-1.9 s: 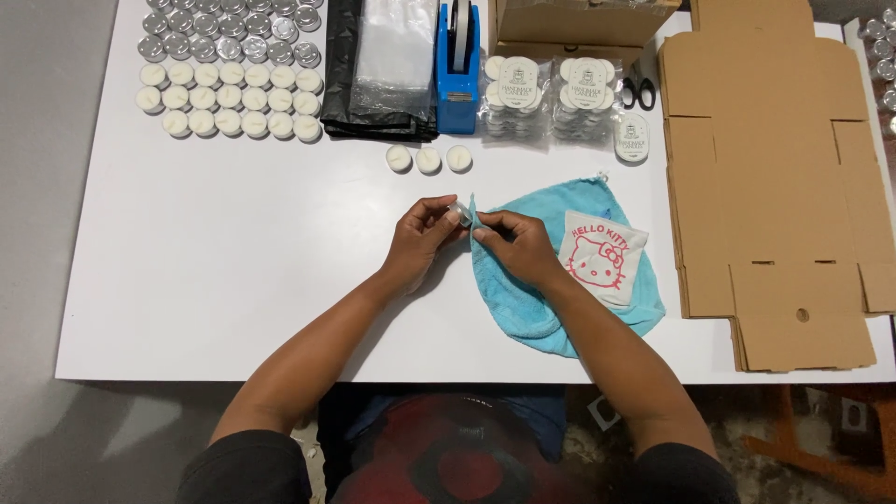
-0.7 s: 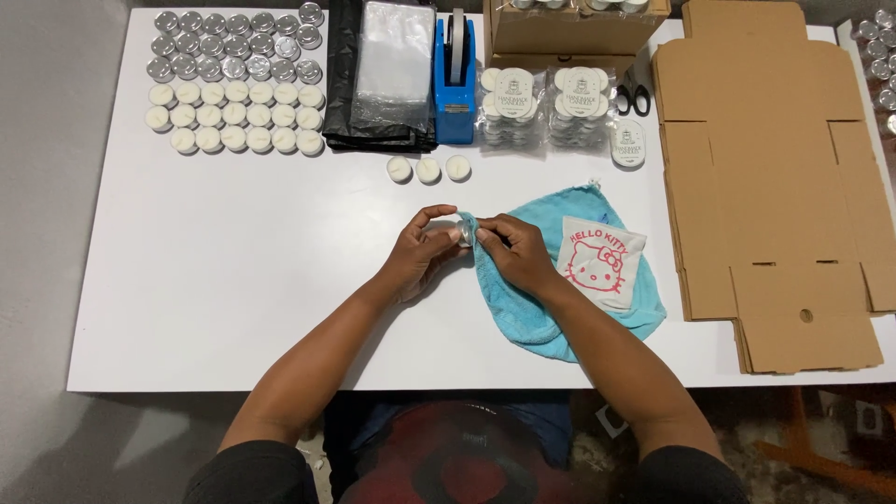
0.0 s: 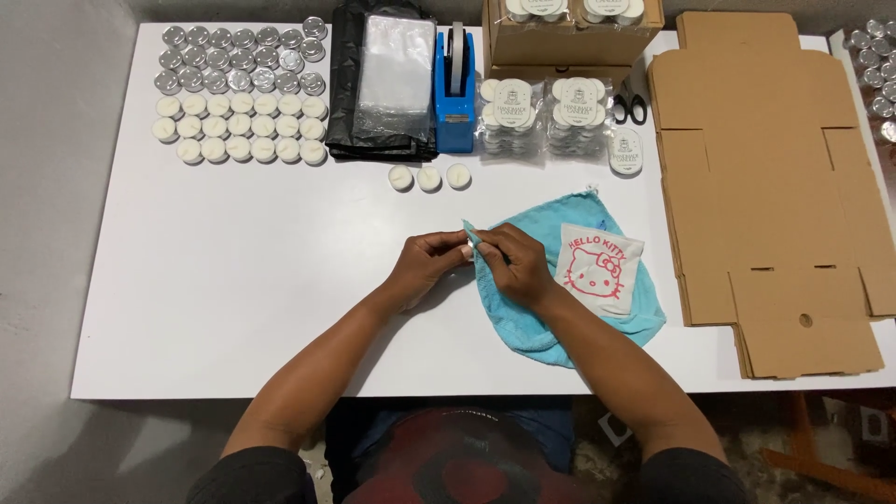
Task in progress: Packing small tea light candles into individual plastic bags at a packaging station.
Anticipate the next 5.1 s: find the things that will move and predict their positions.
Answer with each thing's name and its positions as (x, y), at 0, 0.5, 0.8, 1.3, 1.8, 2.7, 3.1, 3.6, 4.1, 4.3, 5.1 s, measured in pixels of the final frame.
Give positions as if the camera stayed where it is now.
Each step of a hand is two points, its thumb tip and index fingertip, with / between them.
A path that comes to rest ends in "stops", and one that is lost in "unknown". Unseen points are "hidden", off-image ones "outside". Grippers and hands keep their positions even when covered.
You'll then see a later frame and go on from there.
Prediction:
white tea light candle: (469, 249) (462, 234) (460, 233) (408, 202) (362, 178) stops
small clear plastic bag: hidden hidden hidden hidden hidden hidden hidden hidden (393, 72) (397, 73) (348, 258)
blue Hello Kitty cloth: (567, 281) (567, 281) (566, 281) (572, 279) (583, 278) stops
left hand: (477, 253)/(477, 234) (454, 236)/(456, 217) (462, 244)/(457, 221) (413, 214)/(393, 184) (371, 190)/(349, 160) (374, 187)/(355, 159) (376, 185)/(367, 163) (362, 136)/(371, 98) (369, 133)/(382, 124) (370, 133)/(382, 131) (359, 263)/(367, 255)
right hand: (482, 238)/(470, 233) (477, 240)/(472, 238) (475, 247)/(470, 245) (492, 233)/(486, 228) (511, 220)/(508, 218) (508, 220)/(505, 219) stops

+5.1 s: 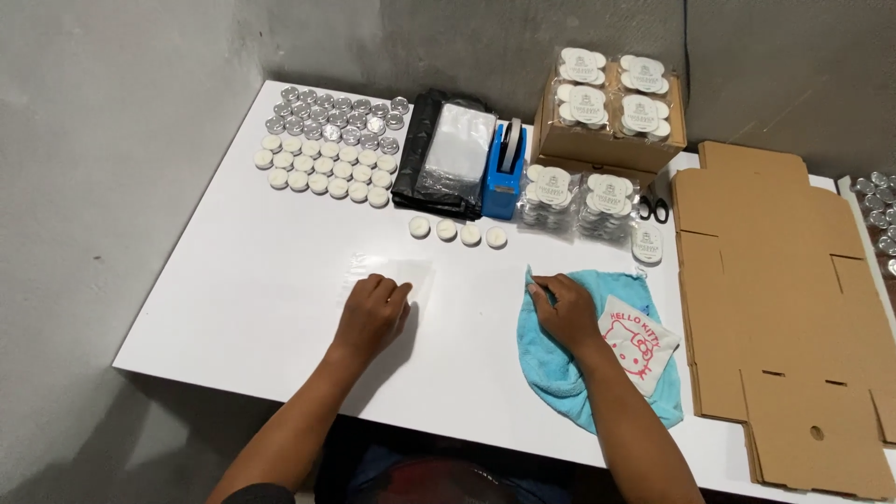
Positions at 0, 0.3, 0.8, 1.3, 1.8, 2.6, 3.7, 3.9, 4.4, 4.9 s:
white tea light candle: (496, 238) (496, 238) (496, 238) (496, 238) (496, 238) (496, 240) (480, 281) (476, 285) (467, 295) (445, 285)
small clear plastic bag: (391, 287) (394, 289) (414, 293) (417, 301) (436, 293) (434, 292) (454, 296) (454, 296) (455, 299) (435, 289)
left hand: (399, 294)/(408, 288) (434, 314)/(422, 298) (418, 283)/(407, 261) (417, 278)/(415, 272) (433, 261)/(432, 262) (430, 266)/(425, 257) (463, 270)/(460, 260) (462, 270)/(460, 260) (460, 274)/(461, 269) (437, 264)/(437, 258)
right hand: (532, 285)/(532, 283) (532, 286)/(532, 283) (533, 286)/(531, 283) (533, 287)/(531, 284) (532, 287)/(531, 279) (496, 255)/(501, 232) (489, 295)/(483, 265) (497, 293)/(486, 260) (497, 283)/(487, 241) (489, 266)/(493, 252)

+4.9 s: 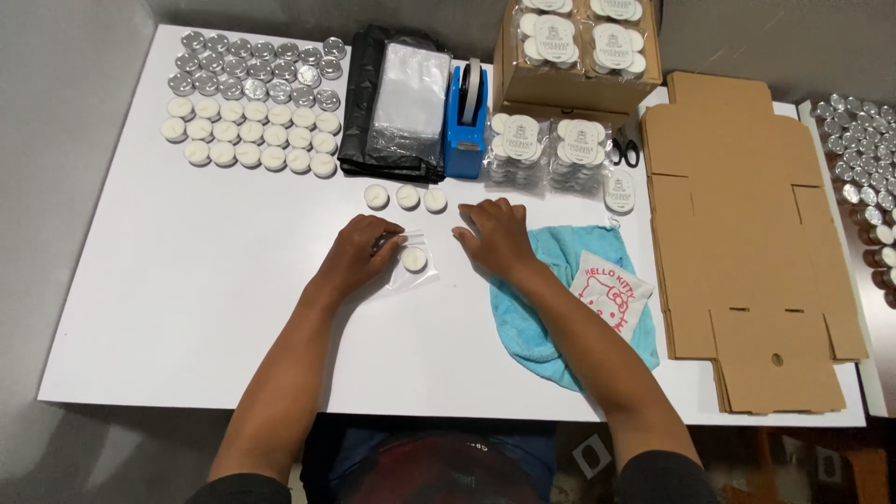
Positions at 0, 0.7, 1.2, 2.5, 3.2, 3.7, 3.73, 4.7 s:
white tea light candle: (407, 197) (407, 197) (407, 197) (407, 197) (407, 197) (407, 197) (407, 197) (423, 270)
white tea light candle: (435, 200) (449, 227) (451, 246) (356, 257) (356, 257) (356, 257) (356, 257) (387, 258)
white tea light candle: (414, 259) (386, 245) (431, 265) (364, 279) (364, 279) (364, 279) (364, 279) (390, 281)
small clear plastic bag: (403, 265) (374, 252) (422, 268) (422, 275) (353, 276) (351, 276) (351, 276) (397, 264)
left hand: (403, 238)/(402, 230) (370, 223)/(368, 217) (424, 243)/(424, 234) (428, 246)/(433, 239) (351, 245)/(349, 235) (349, 249)/(348, 236) (349, 248)/(347, 236) (397, 234)/(397, 229)
right hand: (460, 232)/(462, 215) (453, 243)/(455, 216) (456, 262)/(455, 236) (462, 258)/(446, 229) (454, 247)/(449, 233) (429, 227)/(431, 209) (424, 225)/(428, 206) (436, 276)/(435, 251)

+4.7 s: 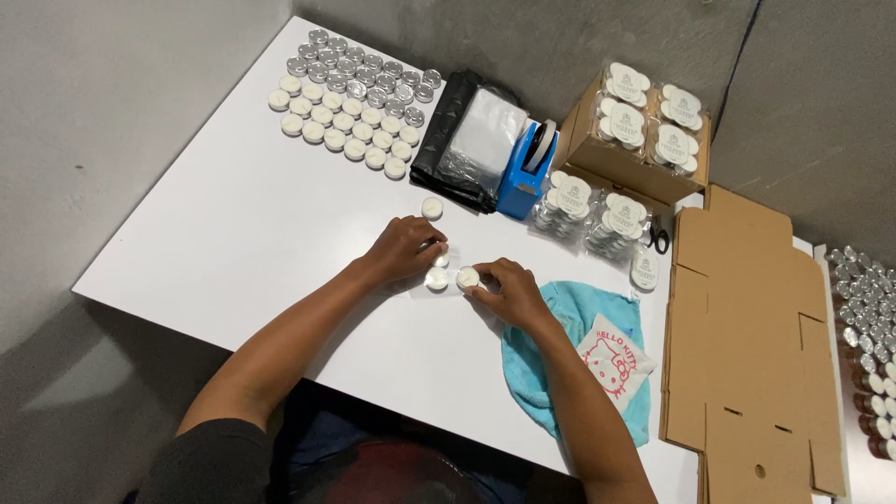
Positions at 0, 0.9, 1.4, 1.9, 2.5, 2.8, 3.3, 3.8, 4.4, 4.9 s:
white tea light candle: (433, 207) (433, 207) (433, 207) (444, 227) (473, 283) (466, 278) (453, 275) (445, 276) stops
white tea light candle: (468, 279) (431, 279) (431, 279) (431, 279) (431, 279) (431, 279) (431, 279) (452, 292) (447, 296) (443, 295)
white tea light candle: (437, 279) (410, 275) (410, 275) (410, 275) (410, 275) (410, 275) (410, 275) (433, 285) (426, 288) (425, 289)
small clear plastic bag: (435, 272) (432, 276) (403, 280) (399, 279) (440, 287) (447, 282) (435, 282) (439, 286) stops
left hand: (444, 244)/(444, 241) (446, 253)/(447, 249) (416, 255)/(416, 249) (415, 251)/(415, 247) (453, 263)/(455, 257) (444, 252)/(440, 249) (426, 309)/(426, 260) (430, 312)/(437, 263) stops
right hand: (469, 291)/(473, 270) (484, 283)/(478, 264) (440, 230)/(445, 203) (442, 238)/(446, 214) (475, 296)/(478, 270) (476, 298)/(483, 277) (462, 304)/(467, 282) (460, 303)/(463, 285) (456, 301)/(461, 285) (468, 297)/(470, 291)

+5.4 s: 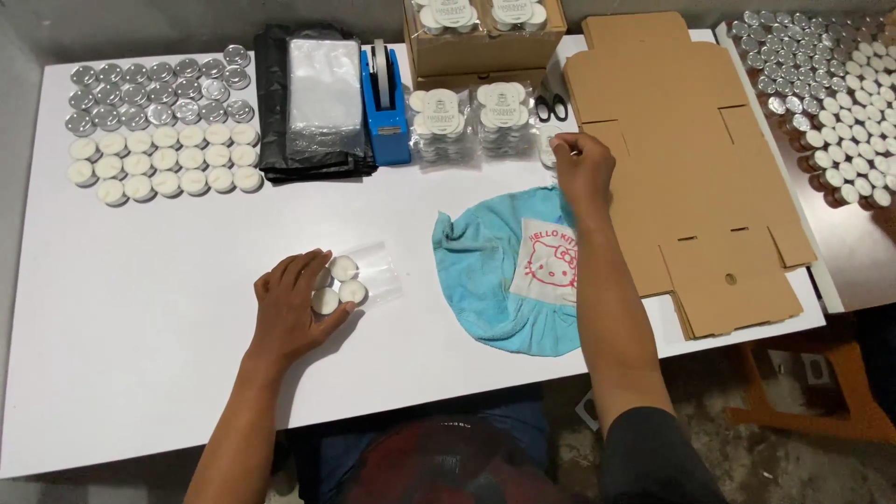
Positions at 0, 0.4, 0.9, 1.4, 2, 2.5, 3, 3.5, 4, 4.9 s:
white tea light candle: (322, 276) (322, 276) (322, 276) (322, 276) (322, 276) (322, 276) (323, 288) (325, 300) (339, 307) (339, 307)
white tea light candle: (325, 300) (325, 300) (325, 300) (325, 300) (325, 300) (325, 300) (325, 300) (347, 311) (363, 314) (363, 314)
white oval printed label: (550, 153) (550, 153) (550, 153) (558, 142) (558, 145) (563, 130) (433, 216) (380, 227) (374, 245) (370, 260)
left hand: (353, 306)/(330, 258) (348, 306)/(327, 260) (347, 307)/(327, 261) (348, 307)/(328, 263) (348, 305)/(327, 262) (344, 310)/(327, 261) (351, 309)/(323, 267) (326, 340)/(313, 294) (355, 349)/(324, 300) (364, 326)/(332, 288)
right hand: (553, 144)/(554, 139) (549, 143)/(570, 145) (559, 144)/(577, 143) (562, 142)/(575, 144) (568, 148)/(572, 148) (565, 132)/(574, 110) (437, 204)/(435, 191) (393, 221)/(390, 204) (383, 230)/(377, 220) (380, 239)/(373, 236)

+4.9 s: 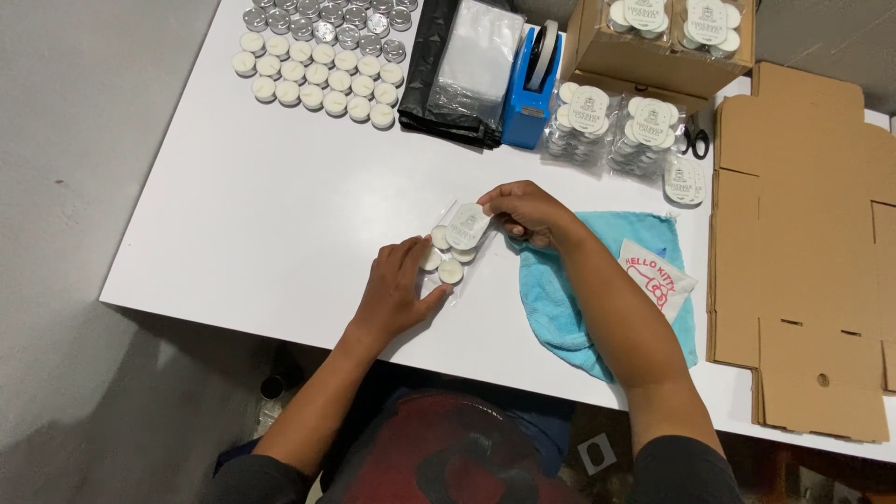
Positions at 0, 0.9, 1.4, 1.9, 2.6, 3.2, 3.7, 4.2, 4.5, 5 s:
white tea light candle: (441, 237) hidden hidden hidden (442, 243) (449, 233) (456, 216) (458, 228) (460, 235) (453, 244)
white tea light candle: (463, 253) (463, 253) hidden hidden (475, 246) (483, 238) (483, 238) (483, 239) (483, 239) (479, 247)
white tea light candle: (430, 259) (430, 259) hidden hidden (439, 268) (444, 260) (451, 242) (456, 227) (459, 218) (450, 220)
white tea light candle: (451, 272) (451, 272) (451, 272) (459, 273) (468, 276) (476, 266) (479, 249) (482, 233) (484, 223) (477, 222)
small clear plastic bag: (452, 248) (452, 249) (452, 248) (457, 247) (456, 252) (465, 242) (472, 223) (478, 210) (469, 232) (463, 240)
white oval printed label: (468, 227) (456, 241) (453, 248) (452, 254) (456, 255) (463, 246) (472, 229) hidden hidden hidden
left hand: (447, 285)/(428, 240) (451, 284)/(430, 241) (451, 284)/(429, 243) (453, 283)/(430, 243) (431, 230)/(420, 226) (440, 212)/(441, 215) (448, 189)/(452, 188) (444, 192)/(446, 192) (433, 236)/(435, 239) (442, 272)/(441, 259)
right hand: (487, 210)/(479, 205) (475, 217)/(472, 216) (475, 215)/(470, 199) (471, 223)/(463, 195) (492, 228)/(492, 229) (500, 221)/(494, 219) (508, 199)/(505, 191) (512, 198)/(507, 197) (500, 242)/(497, 239) (488, 255)/(485, 251)

